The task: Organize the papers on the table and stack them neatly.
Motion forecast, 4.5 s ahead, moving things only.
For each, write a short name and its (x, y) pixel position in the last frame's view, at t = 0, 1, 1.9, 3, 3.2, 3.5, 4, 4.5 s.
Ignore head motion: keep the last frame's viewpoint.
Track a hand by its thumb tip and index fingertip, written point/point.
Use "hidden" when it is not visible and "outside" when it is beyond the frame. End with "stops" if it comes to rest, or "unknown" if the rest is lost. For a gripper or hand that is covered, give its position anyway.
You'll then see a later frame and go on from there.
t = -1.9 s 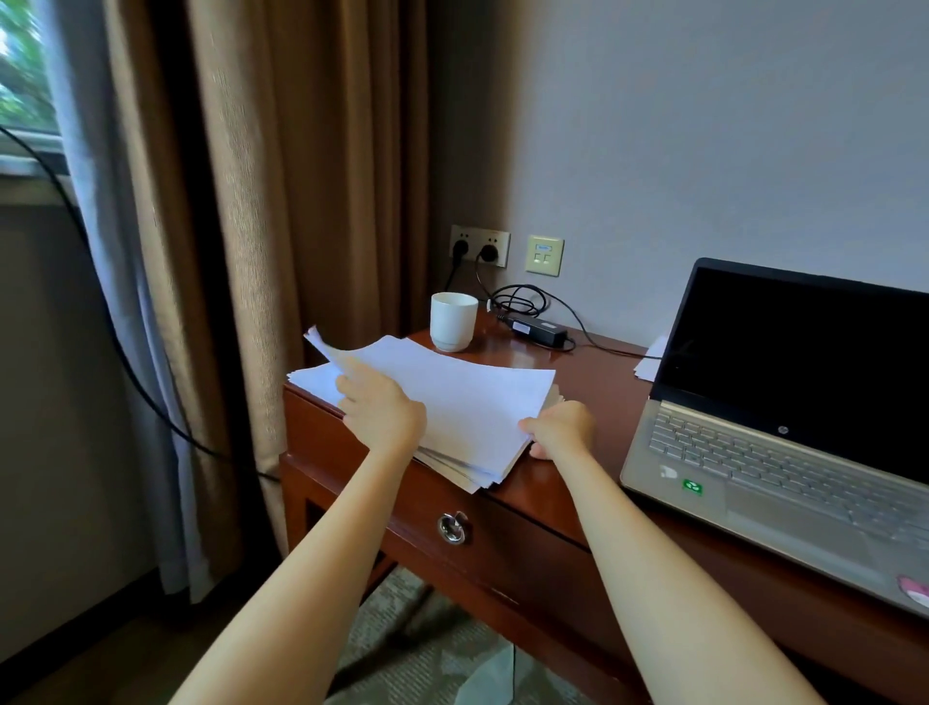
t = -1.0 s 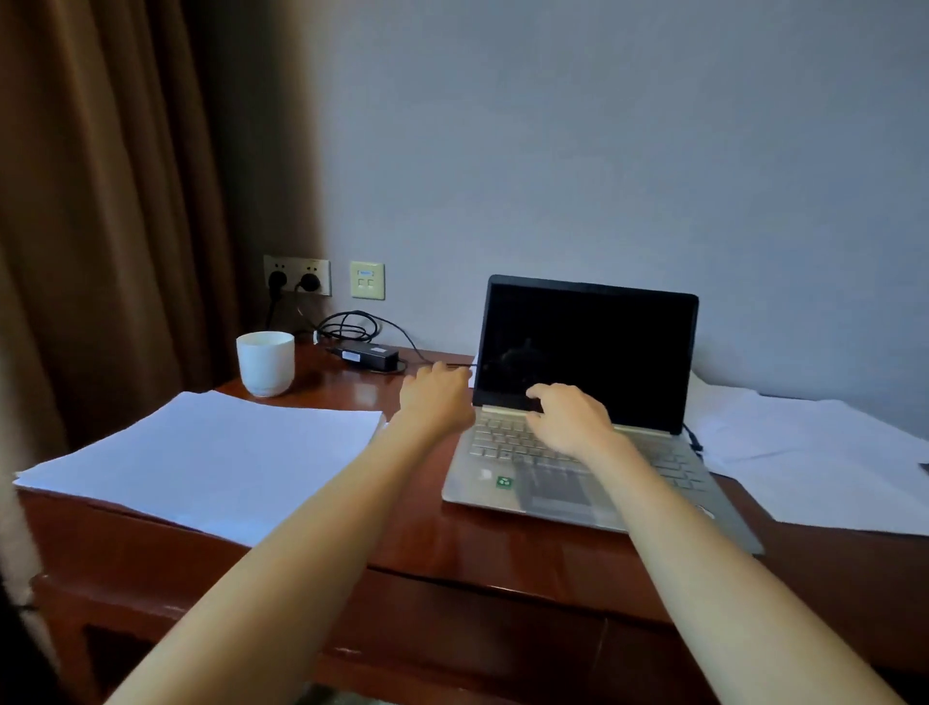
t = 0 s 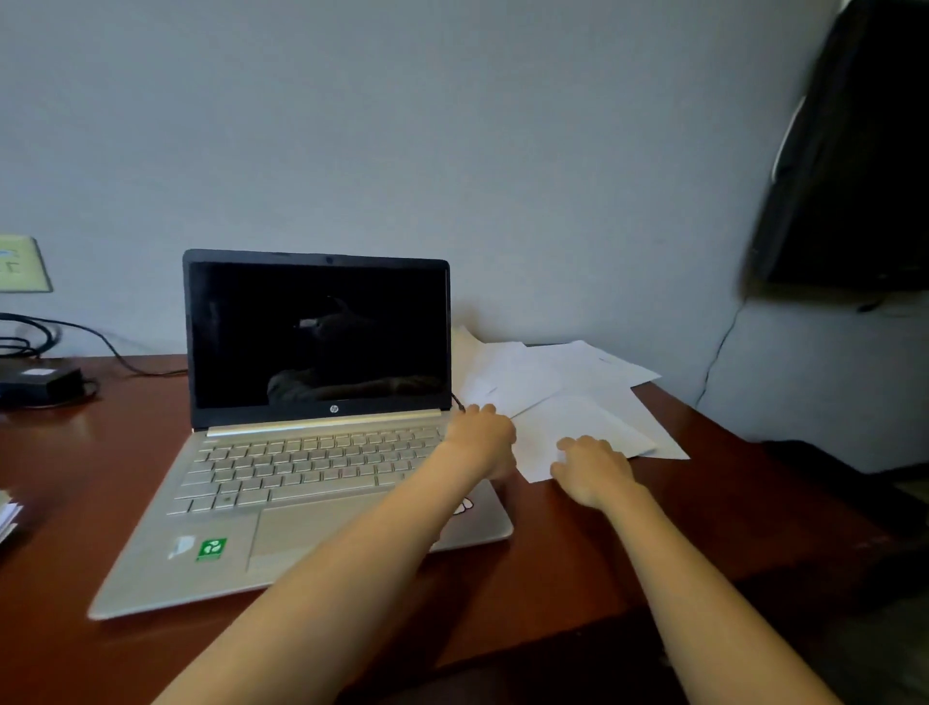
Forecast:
bunch of blank white sheets: (552, 407) (528, 389) (544, 390) (569, 421) (579, 429) (601, 453) (641, 457) (624, 473)
left hand: (504, 450)/(508, 430) (512, 423)/(508, 415) (514, 410)/(523, 396) (509, 464)/(545, 464) (516, 471)/(554, 477) (543, 497)/(569, 511) (519, 472)/(527, 452) (563, 514)/(579, 513)
right hand: (554, 454)/(559, 442) (561, 408)/(558, 430) (597, 404)/(592, 403) (641, 469)/(646, 459) (655, 467)/(645, 460) (648, 461)/(646, 471) (717, 510)/(725, 513) (715, 491)/(728, 497)

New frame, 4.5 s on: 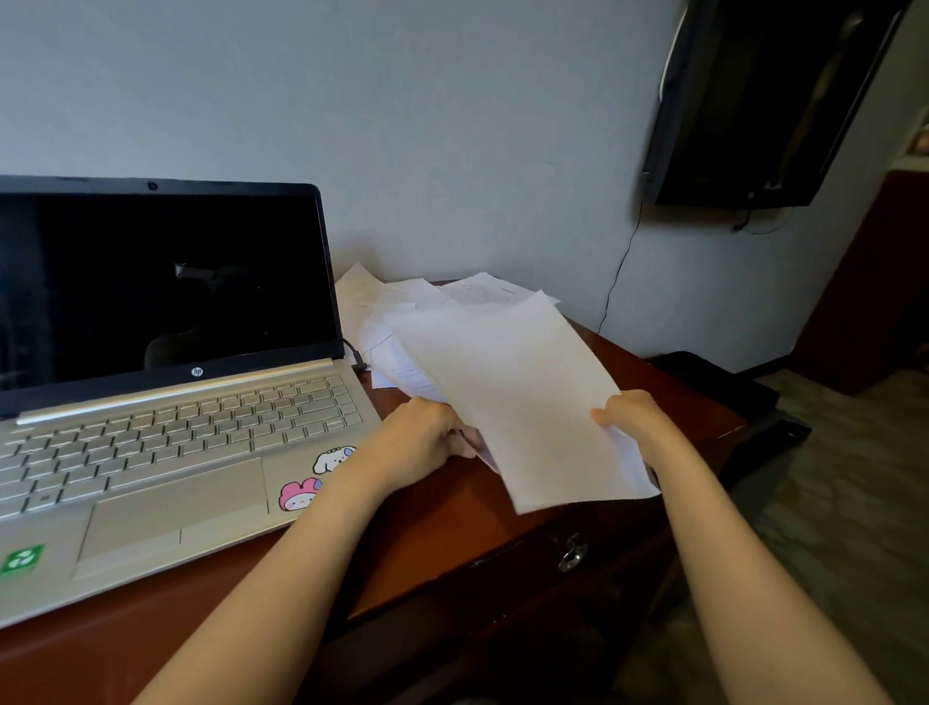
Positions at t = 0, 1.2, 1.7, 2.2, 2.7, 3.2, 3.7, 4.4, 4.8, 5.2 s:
bunch of blank white sheets: (523, 400) (537, 249) (520, 286) (514, 287) (402, 231) (290, 248) outside outside outside outside
left hand: (463, 448)/(479, 445) (448, 292)/(445, 253) (450, 270)/(428, 253) (432, 292)/(439, 283) (327, 260)/(325, 240) (133, 297)/(71, 221) outside unknown
right hand: (606, 405)/(618, 408) (599, 313)/(603, 292) (602, 295)/(596, 295) (593, 311)/(587, 301) (495, 319)/(505, 319) (386, 340)/(382, 320) (161, 363)/(168, 338) outside outside outside

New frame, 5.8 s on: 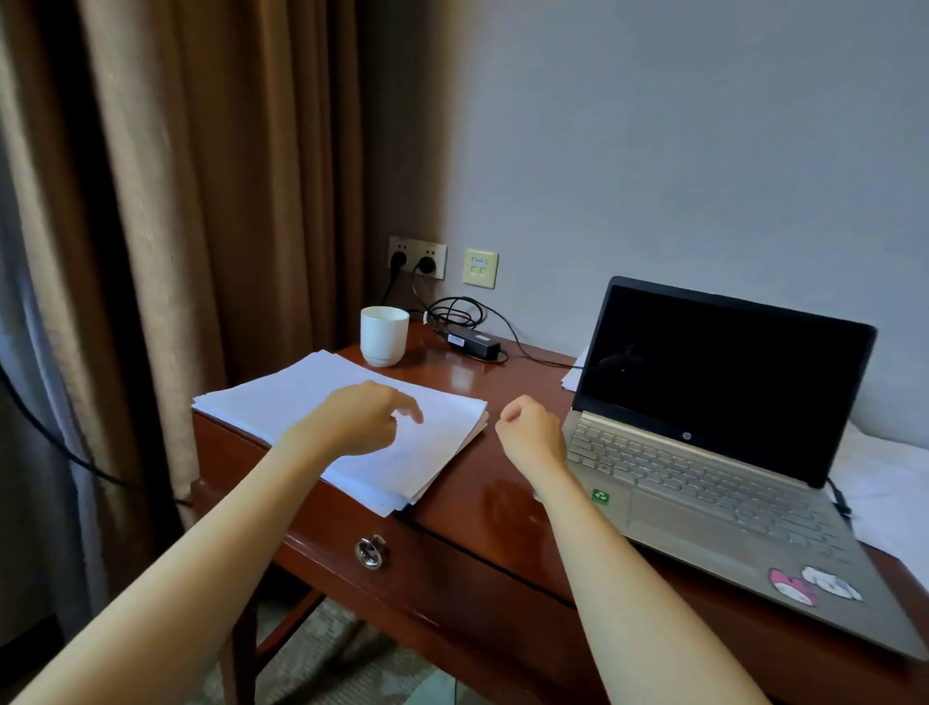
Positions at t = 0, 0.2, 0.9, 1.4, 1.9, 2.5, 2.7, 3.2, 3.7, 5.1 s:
bunch of blank white sheets: (897, 501) (897, 501) (897, 501) (897, 501) (897, 501) outside outside outside outside outside
left hand: (382, 406)/(426, 410) (447, 411)/(483, 404) (695, 478)/(704, 460) (895, 561)/(892, 548) outside outside/(912, 545) outside/(925, 555) outside/(924, 550) outside outside
right hand: (516, 420)/(502, 416) (544, 421)/(538, 412) (748, 490)/(747, 468) (928, 585)/outside outside outside outside outside outside outside

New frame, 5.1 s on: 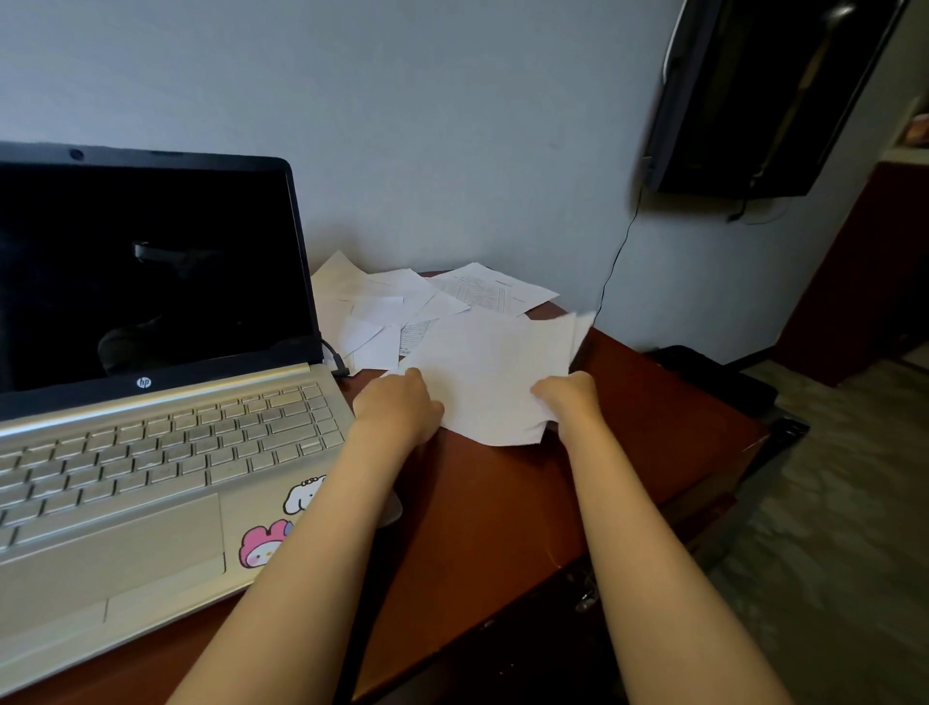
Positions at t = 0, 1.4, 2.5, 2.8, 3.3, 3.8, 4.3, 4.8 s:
bunch of blank white sheets: (491, 371) (501, 299) (323, 157) (210, 171) outside hidden hidden hidden
left hand: (426, 390)/(407, 376) (423, 294)/(422, 268) (239, 247)/(237, 221) (44, 277)/outside outside unknown
right hand: (535, 390)/(544, 384) (590, 361)/(576, 338) (421, 331)/(430, 313) (363, 341)/(347, 335) (117, 348)/(98, 342) outside unknown

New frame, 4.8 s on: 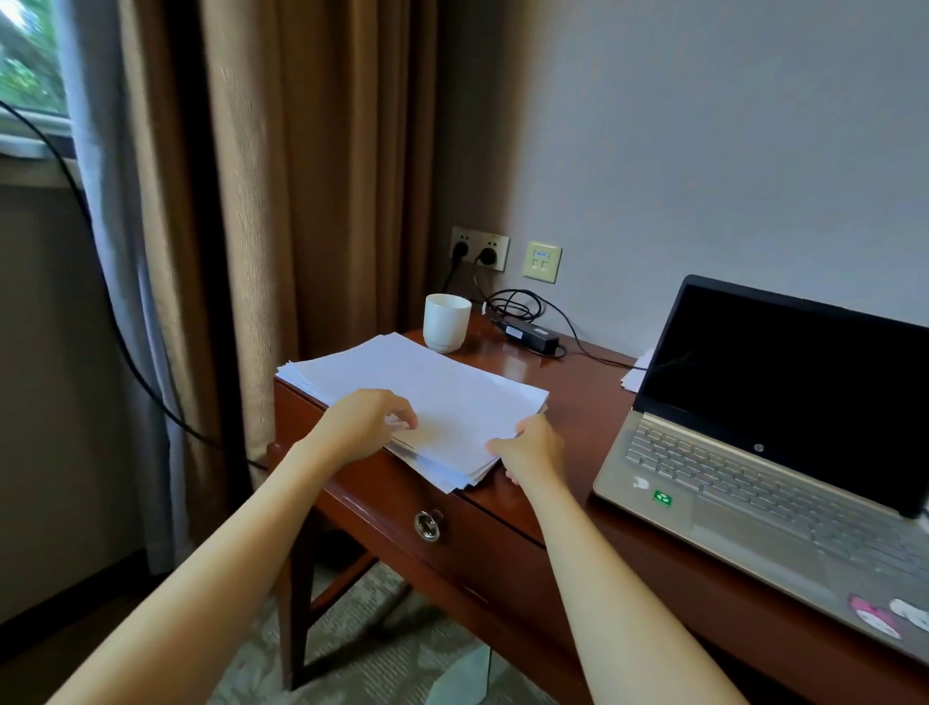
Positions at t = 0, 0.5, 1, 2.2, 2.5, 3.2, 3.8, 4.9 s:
left hand: (385, 417)/(416, 420) (480, 384)/(506, 384) (655, 415)/(682, 416) outside outside outside outside outside
right hand: (490, 444)/(514, 432) (598, 418)/(591, 402) (750, 455)/(749, 435) outside outside outside outside outside

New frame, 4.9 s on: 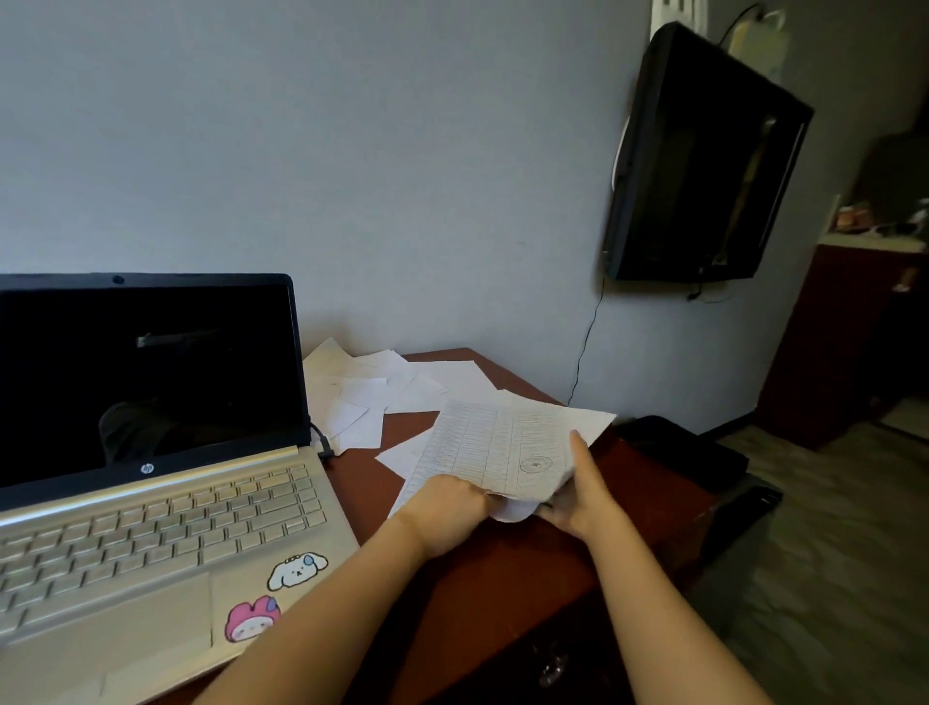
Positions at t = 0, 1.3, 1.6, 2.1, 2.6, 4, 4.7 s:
bunch of printed sheets with round stamp: (501, 448) (509, 400) (517, 379) (512, 376) (477, 360) (113, 378) outside
left hand: (467, 497)/(485, 495) (451, 339)/(436, 344) (448, 330)/(441, 330) (445, 351)/(440, 349) (413, 379)/(417, 374) (32, 518)/(81, 487) unknown
right hand: (561, 436)/(535, 450) (567, 376)/(577, 368) (596, 359)/(595, 358) (608, 372)/(582, 377) (535, 453)/(541, 444) (258, 438)/(233, 428) outside

